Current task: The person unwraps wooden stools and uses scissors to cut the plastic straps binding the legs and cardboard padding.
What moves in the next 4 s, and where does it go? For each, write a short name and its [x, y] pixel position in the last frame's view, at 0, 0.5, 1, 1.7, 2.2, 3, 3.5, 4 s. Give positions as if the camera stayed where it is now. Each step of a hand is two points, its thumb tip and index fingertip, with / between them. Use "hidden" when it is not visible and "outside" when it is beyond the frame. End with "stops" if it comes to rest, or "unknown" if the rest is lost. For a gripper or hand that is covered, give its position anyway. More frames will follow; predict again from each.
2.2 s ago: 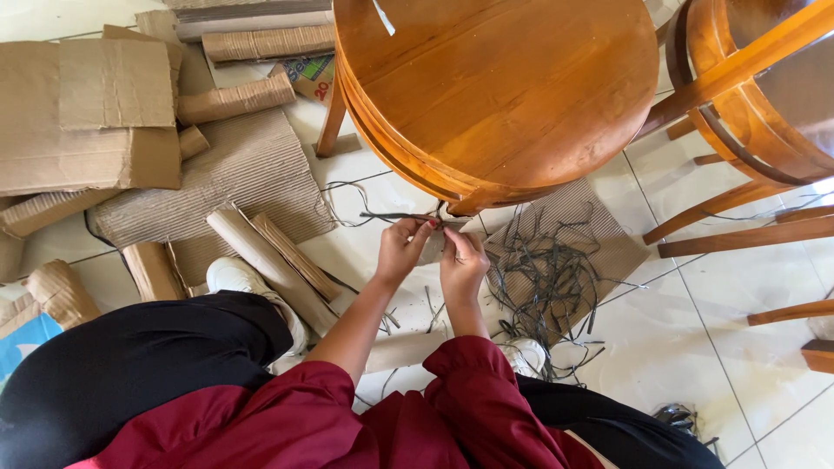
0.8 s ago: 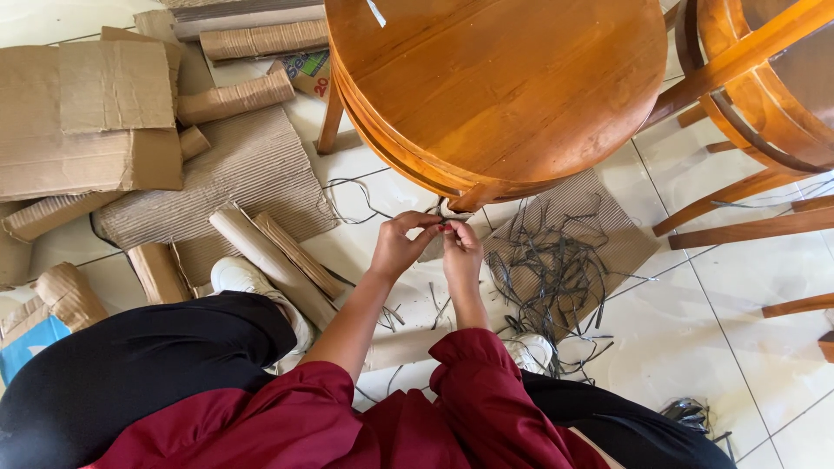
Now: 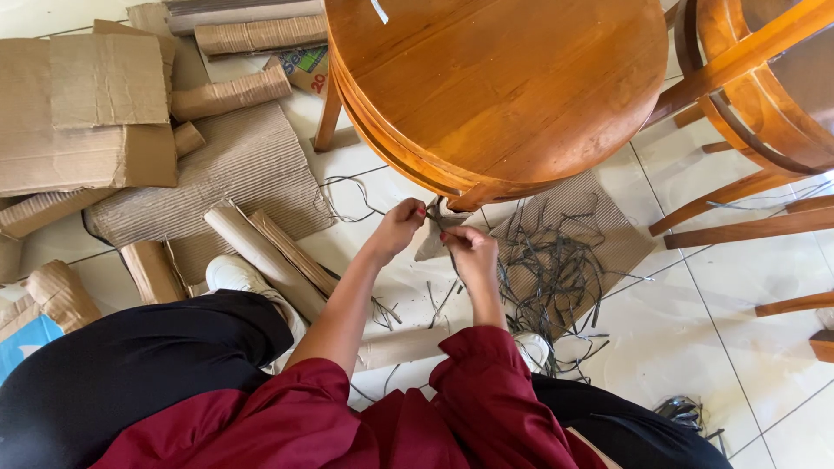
dark plastic strap: [435, 216] [438, 218] [444, 242] stops
dark plastic strap: hidden hidden hidden [511, 285] [532, 251] [526, 287] [498, 270] [468, 229]
left hand: [424, 211]/[426, 215] [417, 197]/[428, 205] [383, 290]/[378, 292] [366, 304]/[367, 301] [371, 293]/[374, 289] [500, 260]/[519, 278] [456, 256]/[466, 258] [396, 210]/[390, 200]
right hand: [440, 239]/[444, 234] [460, 237]/[460, 233] [460, 287]/[457, 287] [489, 296]/[494, 286] [530, 256]/[534, 253] [552, 290]/[545, 304] [518, 282]/[517, 288] [533, 245]/[537, 245]

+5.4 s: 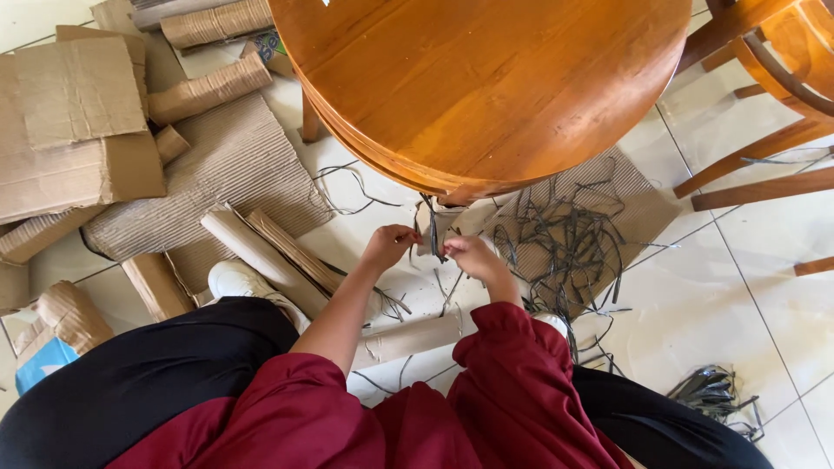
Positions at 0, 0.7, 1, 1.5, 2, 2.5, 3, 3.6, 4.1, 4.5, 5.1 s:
dark plastic strap: [431, 244] [432, 240] [428, 237] [425, 251] [426, 256] [428, 261] [430, 258] [429, 260] [419, 256] [427, 244] [428, 234]
left hand: [412, 240]/[417, 238] [425, 230]/[424, 231] [421, 225]/[426, 229] [417, 229]/[423, 235] [426, 246]/[430, 239] [441, 250]/[439, 240] [440, 251]/[437, 243] [436, 260]/[430, 242] [408, 231]/[414, 236] [399, 212]/[406, 210] [405, 216]/[408, 212]
right hand: [447, 253]/[440, 252] [441, 255]/[431, 253] [439, 248]/[432, 247] [424, 276]/[418, 273] [427, 274]/[418, 270] [439, 266]/[431, 266] [444, 245]/[445, 242] [446, 245]/[438, 252] [423, 252]/[429, 269] [427, 250]/[427, 270] [437, 248]/[442, 257]

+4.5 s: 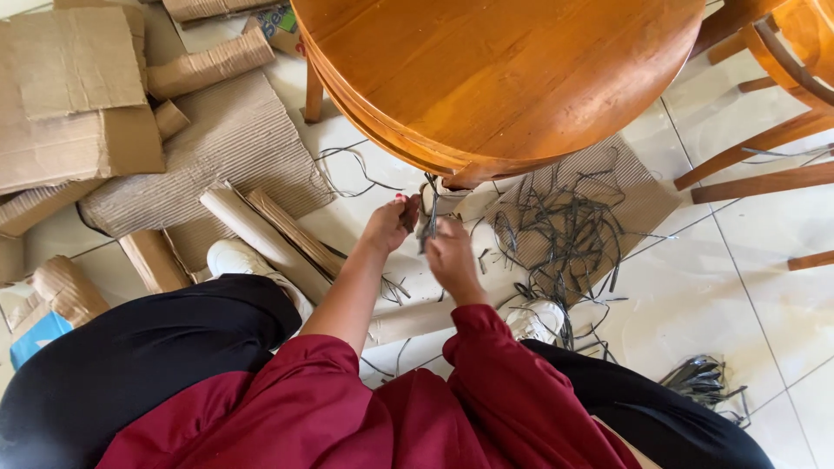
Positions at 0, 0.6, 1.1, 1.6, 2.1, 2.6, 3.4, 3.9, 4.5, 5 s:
left hand: [397, 199]/[404, 198] [402, 204]/[406, 199] [430, 221]/[421, 219] [433, 229]/[430, 226] [431, 225]/[427, 218] [429, 224]/[425, 220] stops
right hand: [426, 234]/[426, 254] [436, 234]/[440, 244] [440, 236]/[446, 245] [447, 234]/[449, 249] [446, 227]/[447, 240] [439, 233]/[442, 230] [435, 225]/[452, 217] [427, 221]/[430, 220] [430, 224]/[434, 219] [435, 227]/[436, 228]

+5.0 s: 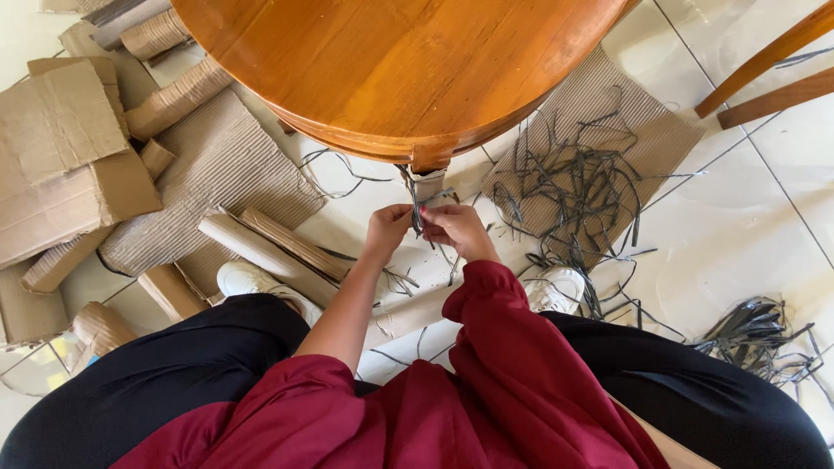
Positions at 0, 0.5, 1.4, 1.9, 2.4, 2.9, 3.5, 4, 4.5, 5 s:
dark plastic strap: [427, 206] [427, 204] [433, 193] [439, 172] [444, 169] [461, 149] [455, 162] [468, 163] [465, 163] [455, 161]
left hand: [417, 212]/[416, 212] [402, 204]/[406, 202] [417, 198]/[421, 194] [420, 193]/[423, 193] [423, 189]/[423, 189] [408, 195]/[410, 190] [374, 226]/[375, 219] [365, 232]/[366, 227] [378, 231]/[379, 223] [369, 249]/[373, 239]
right hand: [422, 213]/[426, 213] [443, 206]/[439, 206] [447, 194]/[451, 183] [452, 164]/[456, 162] [447, 154]/[459, 150] [458, 149]/[459, 143] [462, 164]/[447, 146] [459, 161]/[459, 153] [439, 170]/[449, 156] [448, 160]/[448, 152]

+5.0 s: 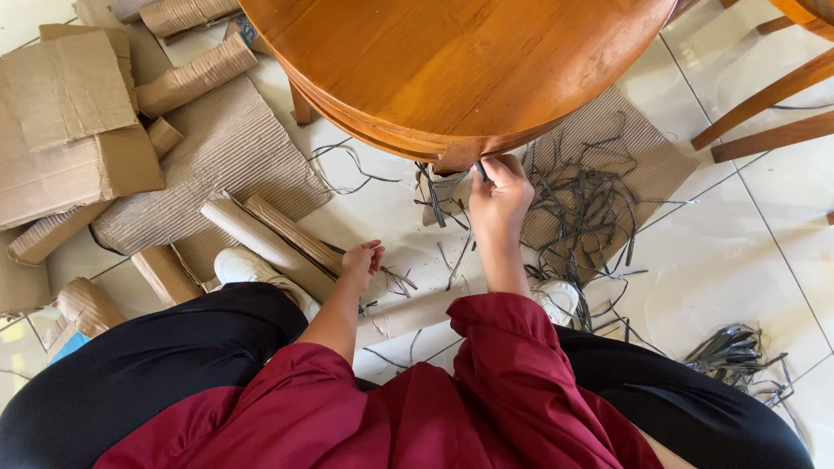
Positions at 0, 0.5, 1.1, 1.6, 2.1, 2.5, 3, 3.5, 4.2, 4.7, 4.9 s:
dark plastic strap: hidden hidden hidden [507, 216] [508, 206] [472, 245] [468, 215] [452, 230] [436, 248] [449, 241] [458, 225]
left hand: [372, 251]/[377, 242] [382, 254]/[378, 244] [382, 251]/[377, 245] [377, 262]/[376, 255] [395, 255]/[398, 247] [430, 256]/[429, 235] [438, 228]/[442, 238] [438, 231]/[444, 227] [431, 238]/[433, 239] [434, 241]/[434, 243] [426, 230]/[428, 225]
right hand: [472, 169]/[474, 161] [469, 160]/[492, 140] [488, 257]/[488, 258] [490, 236]/[506, 225] [511, 205]/[511, 200] [484, 249]/[484, 241] [510, 206]/[514, 191] [474, 212]/[475, 225] [561, 210]/[564, 215] [459, 244]/[460, 237] [485, 228]/[485, 220]

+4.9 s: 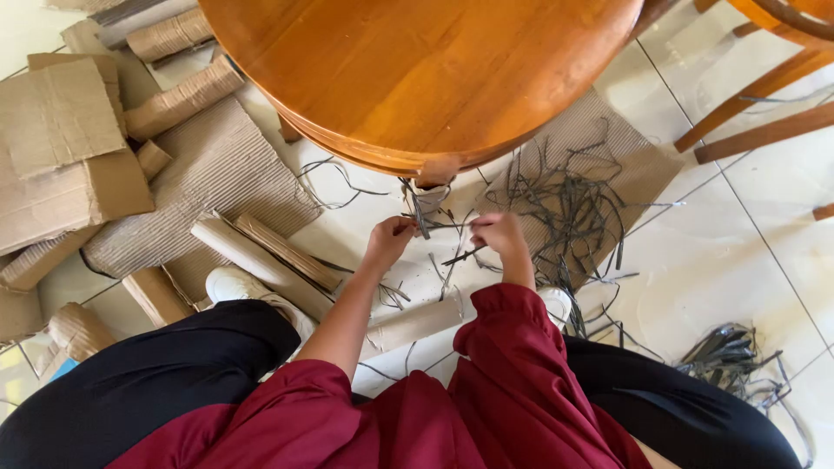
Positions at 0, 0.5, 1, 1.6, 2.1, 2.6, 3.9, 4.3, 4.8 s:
dark plastic strap: [446, 227] [458, 222] [440, 228] [441, 229] [448, 238] [427, 250] [438, 244] [434, 237] [424, 256]
left hand: [415, 233]/[416, 228] [434, 231]/[409, 196] [424, 242]/[405, 212] [419, 244]/[405, 221] [420, 247]/[409, 228] [421, 266]/[418, 260] [407, 239]/[409, 238] [410, 245]/[411, 243] [412, 260]/[411, 261]
right hand: [473, 229]/[473, 221] [495, 205]/[496, 202] [454, 214]/[451, 218] [426, 243]/[432, 236] [446, 248]/[450, 239] [442, 248]/[442, 250] [446, 238]/[448, 239] [438, 230]/[440, 233] [435, 259]/[427, 257]

